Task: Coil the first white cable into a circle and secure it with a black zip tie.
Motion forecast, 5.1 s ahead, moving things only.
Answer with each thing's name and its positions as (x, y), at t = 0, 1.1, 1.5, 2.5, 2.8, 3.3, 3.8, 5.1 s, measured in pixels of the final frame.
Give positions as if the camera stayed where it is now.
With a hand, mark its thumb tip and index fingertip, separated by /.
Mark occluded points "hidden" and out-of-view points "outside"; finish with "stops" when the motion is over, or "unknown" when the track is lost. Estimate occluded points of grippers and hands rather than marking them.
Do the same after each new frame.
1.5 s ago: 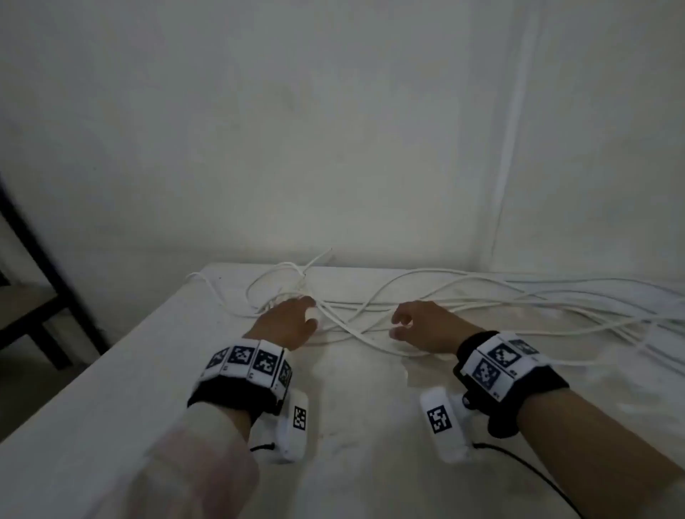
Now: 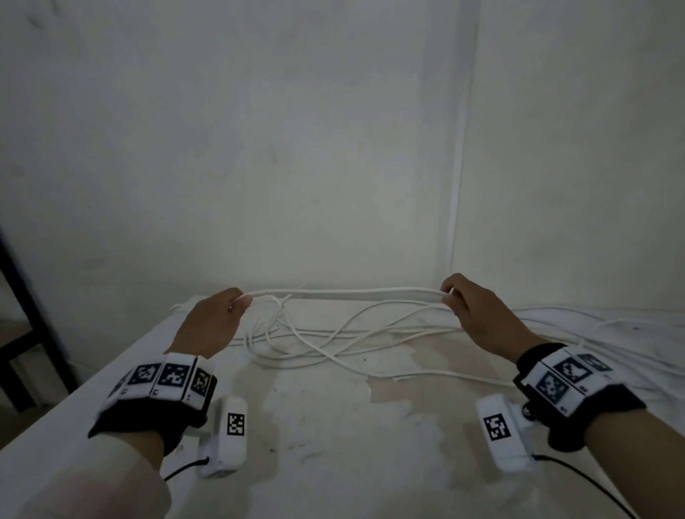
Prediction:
white cable: (345, 291) (349, 315) (371, 352) (387, 347) (386, 351) (398, 349) (407, 348) (406, 356)
left hand: (246, 292)/(243, 304) (329, 297)/(345, 304) (365, 314)/(373, 347) (388, 310)/(390, 321) (389, 311)/(384, 322) (363, 324)/(376, 342) (393, 345)/(389, 347) (385, 329)/(373, 358)
right hand: (443, 294)/(443, 299) (400, 336)/(377, 337) (387, 307)/(390, 318) (396, 304)/(391, 319) (394, 308)/(391, 322) (411, 308)/(407, 322) (418, 308)/(417, 323) (419, 316)/(422, 332)

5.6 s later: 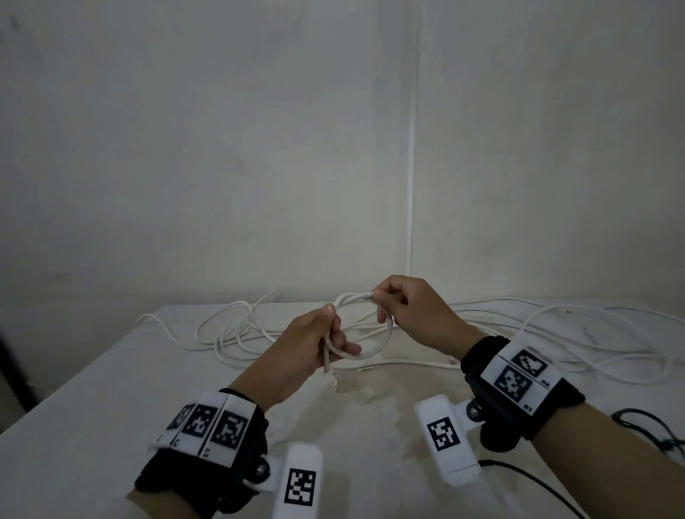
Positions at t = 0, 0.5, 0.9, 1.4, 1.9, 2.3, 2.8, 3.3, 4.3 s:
white cable: (359, 326) (300, 302) (291, 305) (318, 313) (347, 348) (306, 306) (270, 286) (330, 325) (362, 357)
left hand: (330, 302)/(342, 328) (263, 291)/(266, 314) (261, 282)/(261, 305) (305, 300)/(307, 325) (333, 304)/(337, 337) (275, 278)/(277, 303) (235, 259)/(242, 278) (319, 294)/(324, 319) (354, 313)/(342, 346)
right hand: (371, 290)/(371, 303) (427, 285)/(426, 291) (391, 360)/(381, 351) (331, 342)/(325, 343) (338, 302)/(348, 308) (394, 296)/(383, 289) (355, 365)/(346, 346) (328, 367)/(335, 368) (370, 306)/(371, 313)

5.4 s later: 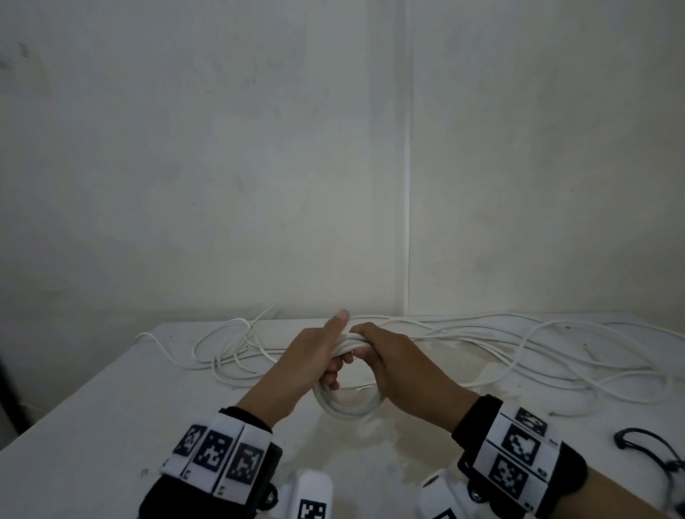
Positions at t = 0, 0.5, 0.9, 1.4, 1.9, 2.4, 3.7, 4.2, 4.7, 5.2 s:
white cable: (349, 377) (356, 367) (355, 366) (359, 364) (363, 372) (360, 373) (388, 398) (381, 385) (384, 386) (377, 373)
left hand: (346, 310)/(351, 360) (337, 315)/(342, 347) (335, 313)/(334, 350) (336, 310)/(336, 347) (335, 314)/(337, 357) (338, 318)/(342, 357) (371, 328)/(381, 373) (356, 328)/(371, 374) (358, 325)/(364, 368) (340, 320)/(355, 359)
right hand: (349, 341)/(343, 342) (349, 338)/(354, 304) (355, 346)/(350, 339) (364, 347)/(356, 340) (373, 355)/(360, 359) (365, 364)/(358, 353) (376, 324)/(383, 361) (389, 319)/(388, 357) (396, 331)/(393, 360) (388, 429)/(387, 324)

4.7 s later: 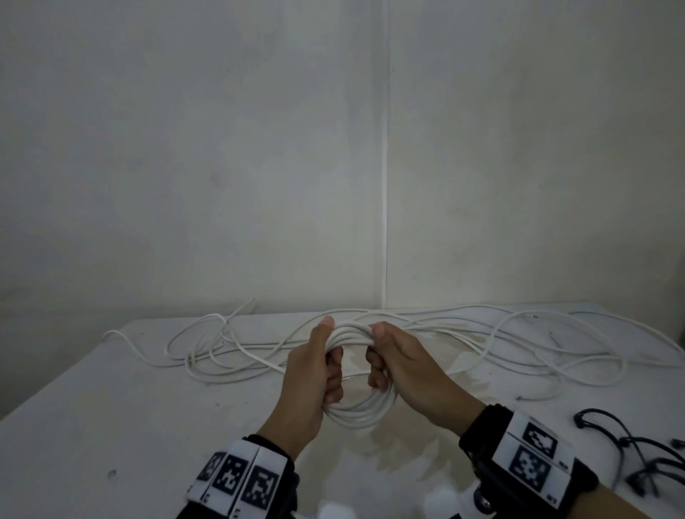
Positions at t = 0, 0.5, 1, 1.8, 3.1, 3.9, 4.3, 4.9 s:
white cable: (358, 376) (350, 364) (351, 367) (358, 374) (493, 406) (537, 410) (531, 403) (421, 377)
black zip tie: hidden hidden hidden hidden hidden outside (662, 431) (443, 398)
left hand: (332, 317)/(337, 359) (314, 312)/(329, 351) (320, 315)/(332, 346) (323, 329)/(335, 357) (473, 342)/(475, 382) (519, 351)/(521, 385) (513, 345)/(514, 381) (385, 326)/(403, 367)
right hand: (369, 322)/(367, 350) (361, 418)/(361, 315) (356, 420)/(361, 320) (352, 433)/(365, 328) (521, 357)/(517, 383) (667, 464)/(681, 460) (653, 410)/(665, 417) (439, 387)/(457, 380)

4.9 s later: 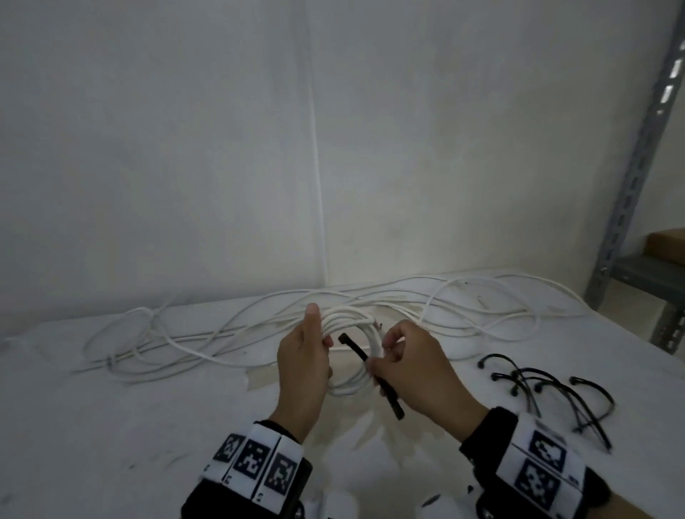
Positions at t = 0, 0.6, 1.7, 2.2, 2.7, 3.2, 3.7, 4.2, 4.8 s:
white cable: (348, 351) (321, 363) (313, 364) (315, 367) (314, 366) (313, 365) (309, 362) (310, 382) (316, 399)
black zip tie: (370, 369) (337, 365) (305, 326) (305, 328) (302, 329) (301, 328) (299, 321) (319, 360) (326, 349)
left hand: (311, 303)/(329, 343) (291, 314)/(319, 317) (286, 305)/(302, 329) (292, 311)/(304, 338) (287, 312)/(300, 343) (291, 314)/(302, 338) (290, 306)/(300, 336) (313, 333)/(320, 338) (327, 342)/(329, 353)
right hand: (367, 359)/(383, 350) (321, 342)/(357, 336) (311, 333)/(317, 362) (309, 333)/(320, 362) (299, 335)/(315, 361) (308, 340)/(309, 354) (301, 342)/(302, 351) (303, 312)/(303, 331) (324, 292)/(325, 314)

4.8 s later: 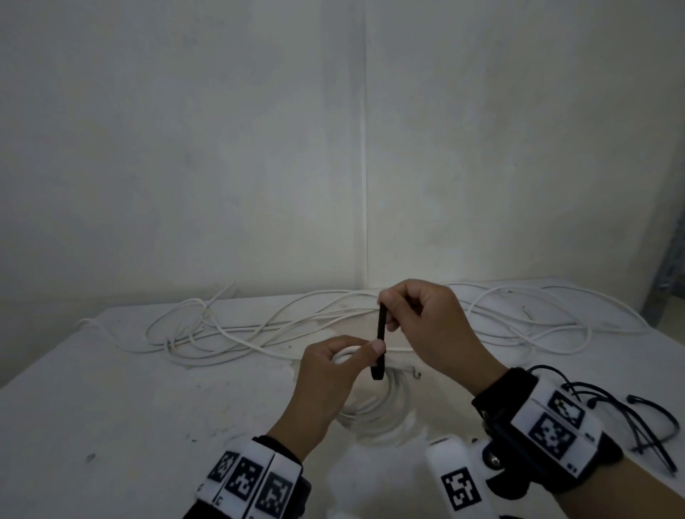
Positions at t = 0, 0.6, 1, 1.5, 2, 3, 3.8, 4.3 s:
white cable: (370, 391) (372, 381) (373, 376) (366, 357) (344, 355) (322, 353) (293, 358) (239, 400)
black zip tie: (380, 345) (384, 318) (388, 308) (358, 304) (334, 298) (335, 306) (317, 317) (244, 356)
left hand: (380, 338)/(383, 349) (381, 325)/(380, 351) (385, 320)/(383, 343) (340, 320)/(350, 326) (309, 306)/(315, 333) (281, 314)/(303, 339) (252, 318)/(271, 331) (210, 364)/(223, 378)
right hand: (379, 290)/(381, 311) (375, 296)/(384, 306) (382, 282)/(389, 292) (376, 308)/(360, 326) (372, 314)/(342, 334) (351, 334)/(333, 345) (337, 325)/(338, 286) (244, 353)/(236, 335)

